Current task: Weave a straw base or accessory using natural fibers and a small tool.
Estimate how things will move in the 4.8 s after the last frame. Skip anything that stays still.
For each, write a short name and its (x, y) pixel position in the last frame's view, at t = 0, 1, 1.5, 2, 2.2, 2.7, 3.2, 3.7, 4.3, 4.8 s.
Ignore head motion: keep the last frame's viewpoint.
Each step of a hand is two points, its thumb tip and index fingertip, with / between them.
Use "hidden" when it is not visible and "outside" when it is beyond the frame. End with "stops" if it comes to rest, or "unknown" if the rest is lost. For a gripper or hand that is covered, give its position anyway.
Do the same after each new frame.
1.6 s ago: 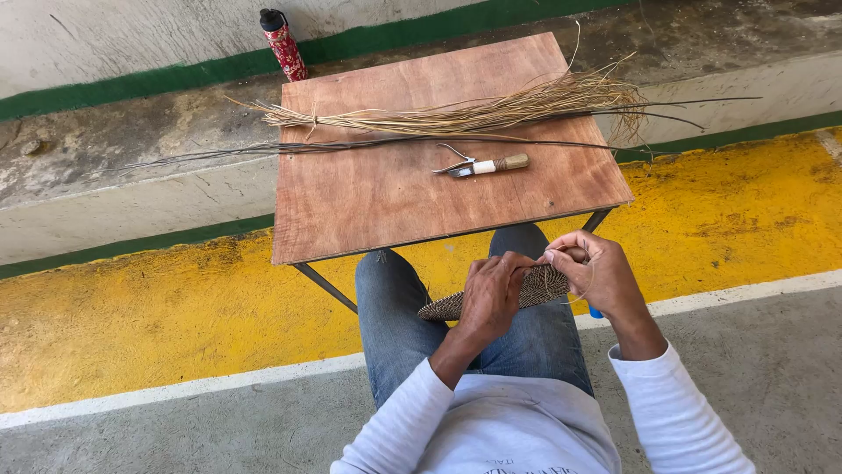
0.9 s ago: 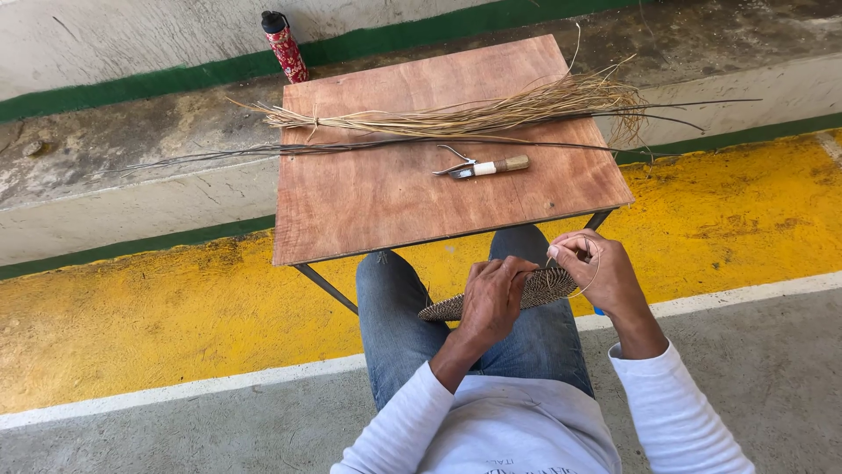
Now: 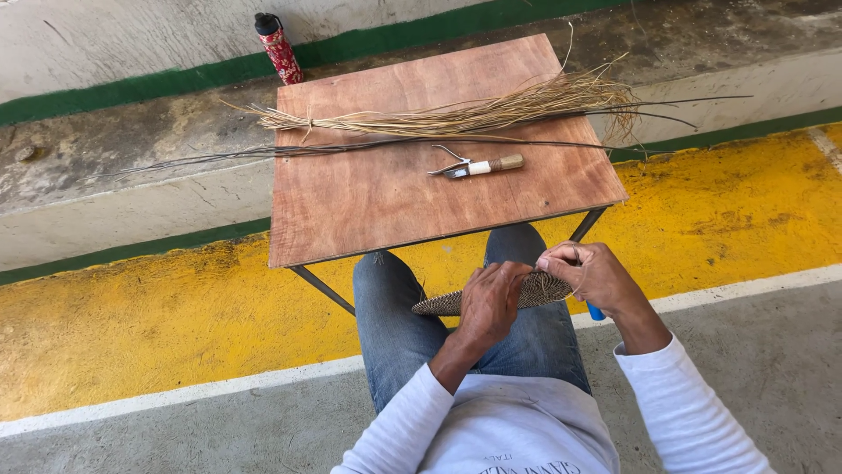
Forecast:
single straw weaving strand: (576, 270) (596, 286) (593, 290) (554, 314) (545, 312) (545, 282) (544, 250) (553, 217) (538, 223) (535, 235)
left hand: (523, 278)/(526, 271) (512, 304)/(522, 291) (520, 294)/(529, 292) (515, 285)/(519, 286) (514, 290)/(517, 293) (516, 270)/(527, 266) (522, 269)/(524, 260) (520, 270)/(539, 252) stops
right hand: (543, 264)/(541, 270) (555, 304)/(544, 289) (557, 309)/(544, 296) (556, 303)/(545, 292) (553, 308)/(544, 298) (549, 284)/(542, 272) (541, 275)/(544, 266) (534, 239)/(535, 239) (536, 265)/(542, 256) (540, 275)/(554, 249)

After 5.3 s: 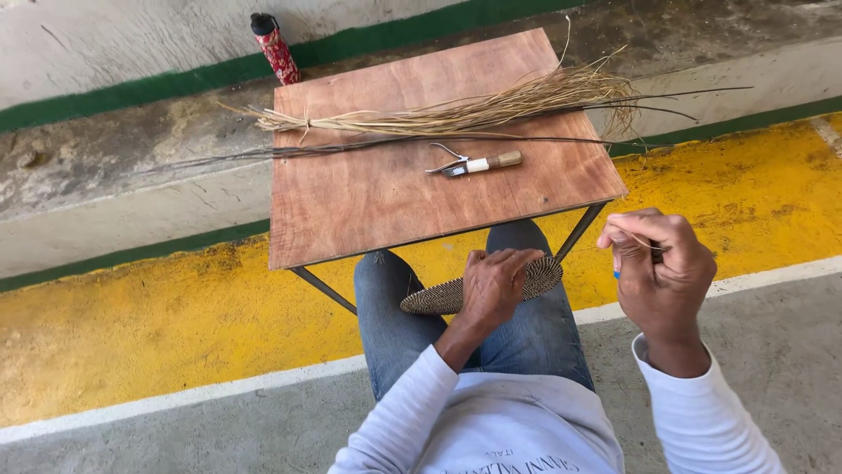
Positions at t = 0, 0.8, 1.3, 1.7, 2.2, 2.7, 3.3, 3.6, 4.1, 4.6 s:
blue-handled awl: (617, 273) (577, 297) (578, 302) (580, 301) (582, 304) hidden hidden hidden (565, 294) (616, 295)
single straw weaving strand: (631, 240) (565, 271) (574, 263) (574, 262) (571, 262) (540, 247) (547, 223) (529, 228) (540, 248) (601, 253)
left hand: (524, 269)/(539, 252) (512, 269)/(522, 245) (513, 270)/(523, 248) (514, 270)/(522, 249) (515, 270)/(523, 248) (516, 269)/(523, 251) (517, 275)/(535, 255) (515, 263)/(534, 250) stops
right hand: (619, 230)/(622, 226) (554, 236)/(553, 235) (549, 241)/(549, 241) (551, 239)/(551, 240) (542, 249)/(541, 247) (552, 259)/(550, 243) (536, 244)/(536, 243) (551, 236)/(554, 228) (569, 248)/(568, 243) (614, 239)/(621, 234)

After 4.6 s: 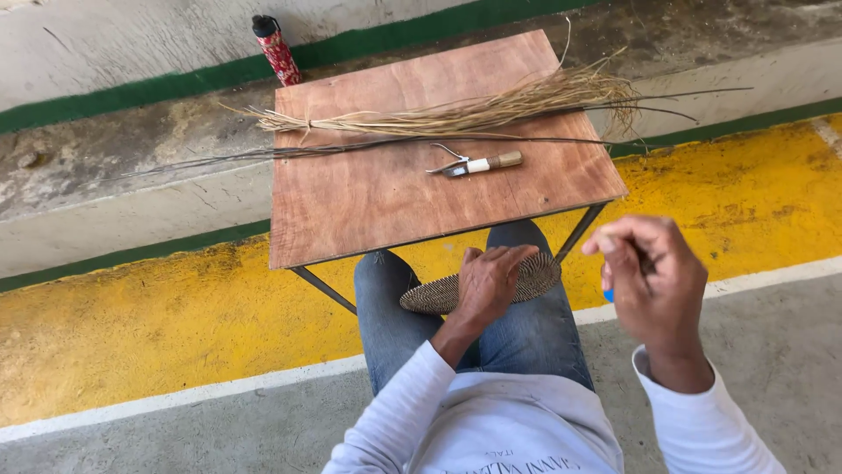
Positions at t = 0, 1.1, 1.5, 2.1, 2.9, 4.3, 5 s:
blue-handled awl: (610, 292) (572, 303) (580, 303) hidden hidden hidden (573, 305)
single straw weaving strand: (595, 250) (546, 265) (543, 262) (535, 249) (525, 232) (528, 263) (539, 268)
left hand: (518, 265)/(534, 248) (508, 272)/(520, 256) (509, 276)/(519, 255) (513, 265)/(520, 255) (510, 268)/(525, 250) (508, 273)/(520, 255) (506, 269)/(511, 250)
right hand: (607, 237)/(614, 231) (534, 244)/(535, 243) (530, 251)/(528, 256) (525, 280)/(534, 260) (529, 269)/(534, 254) (535, 240)/(532, 231) (525, 254)/(523, 254)

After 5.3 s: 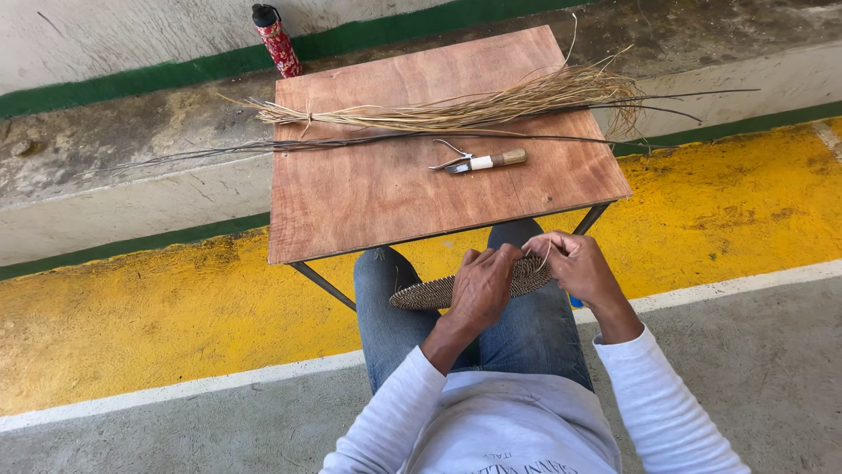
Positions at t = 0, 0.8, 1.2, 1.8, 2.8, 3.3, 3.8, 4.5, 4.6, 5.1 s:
oval woven straw base: (472, 286) (473, 286) (470, 284) (469, 286) (467, 284) (469, 286) (470, 285) (433, 269) (416, 290) (375, 333)
single straw weaving strand: (545, 255) (533, 236) (524, 229) (523, 252) (519, 256) (511, 256) (535, 251) (423, 268) (391, 314) (383, 308)
left hand: (512, 266)/(516, 256) (511, 268)/(520, 253) (508, 267)/(524, 246) (509, 270)/(523, 249) (508, 262)/(517, 248) (506, 267)/(510, 239) (508, 267)/(512, 249) (433, 283)/(404, 259) (424, 326)/(414, 298) (361, 373)/(367, 407)
right hand: (532, 243)/(526, 251) (529, 243)/(532, 236) (535, 256)/(538, 245) (534, 258)/(533, 250) (525, 259)/(527, 249) (527, 241)/(527, 224) (530, 244)/(529, 235) (482, 286)/(482, 268) (447, 327)/(445, 308) (425, 203)/(425, 179)

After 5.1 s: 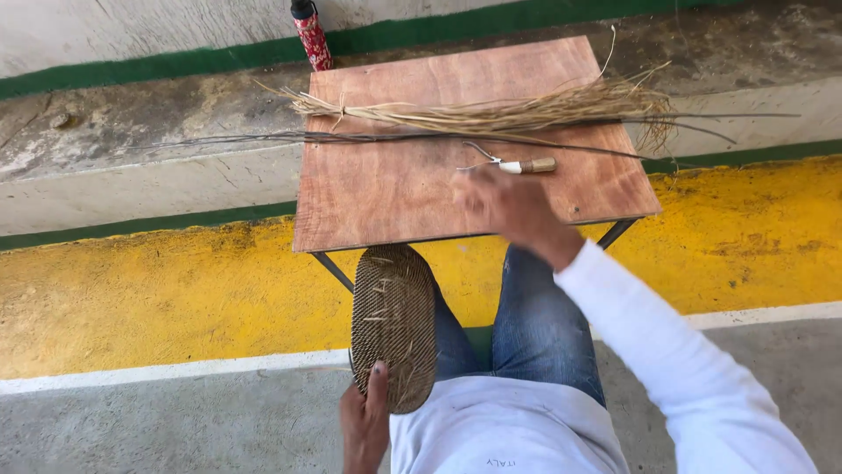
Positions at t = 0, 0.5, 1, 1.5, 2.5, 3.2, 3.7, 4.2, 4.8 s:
oval woven straw base: (393, 329) (428, 350) (473, 288) (534, 258) (560, 235) (566, 228) (564, 230) stops
blue-handled awl: hidden (476, 145) (468, 163) stops
knife with white-taped wooden handle: (516, 167) (516, 167) (518, 180) (642, 172) (590, 292) (575, 303) (576, 296) (585, 294) (591, 298)
single straw weaving strand: (409, 304) (401, 298) (394, 292) (472, 266) hidden (542, 239) (539, 239) (539, 233) (535, 234)
left hand: (378, 367)/(381, 402) (385, 367)/(389, 385) (425, 327)/(428, 331) (498, 305)/(495, 281) (540, 291)/(537, 262) (552, 292)/(559, 264) (551, 291)/(559, 263) (550, 292)/(556, 268) (540, 289)/(551, 264)
right hand: (457, 203)/(459, 179) (420, 179)/(421, 164) (516, 187)/(518, 169) (632, 182)/(638, 162) (586, 299)/(591, 263) (559, 309)/(585, 268) (563, 304)/(582, 264) (572, 301)/(582, 263) (572, 299)/(591, 257)

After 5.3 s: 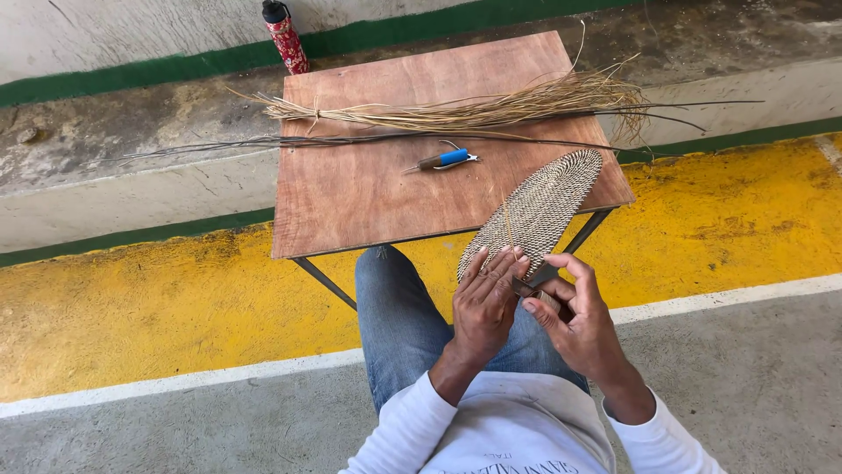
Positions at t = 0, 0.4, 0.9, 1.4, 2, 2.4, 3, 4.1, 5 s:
oval woven straw base: (530, 222) (529, 222) (522, 226) (528, 222) (524, 222) (526, 222) (521, 221) stops
knife with white-taped wooden handle: (543, 298) (546, 291) (558, 289) (546, 292) (619, 240) (542, 294) (545, 282) (572, 278) (543, 280)
left hand: (513, 284)/(525, 258) (515, 282)/(525, 256) (513, 282)/(520, 258) (512, 281)/(522, 257) (510, 283)/(516, 261) (510, 283)/(519, 257) (512, 281)/(515, 261) (500, 277)/(505, 255) (506, 279)/(511, 259)
right hand: (530, 303)/(550, 260) (533, 300)/(546, 257) (542, 291)/(563, 243) (530, 297)/(547, 257) (594, 249)/(600, 230) (525, 298)/(547, 256) (532, 290)/(543, 256) (557, 279)/(570, 237) (528, 290)/(541, 255)

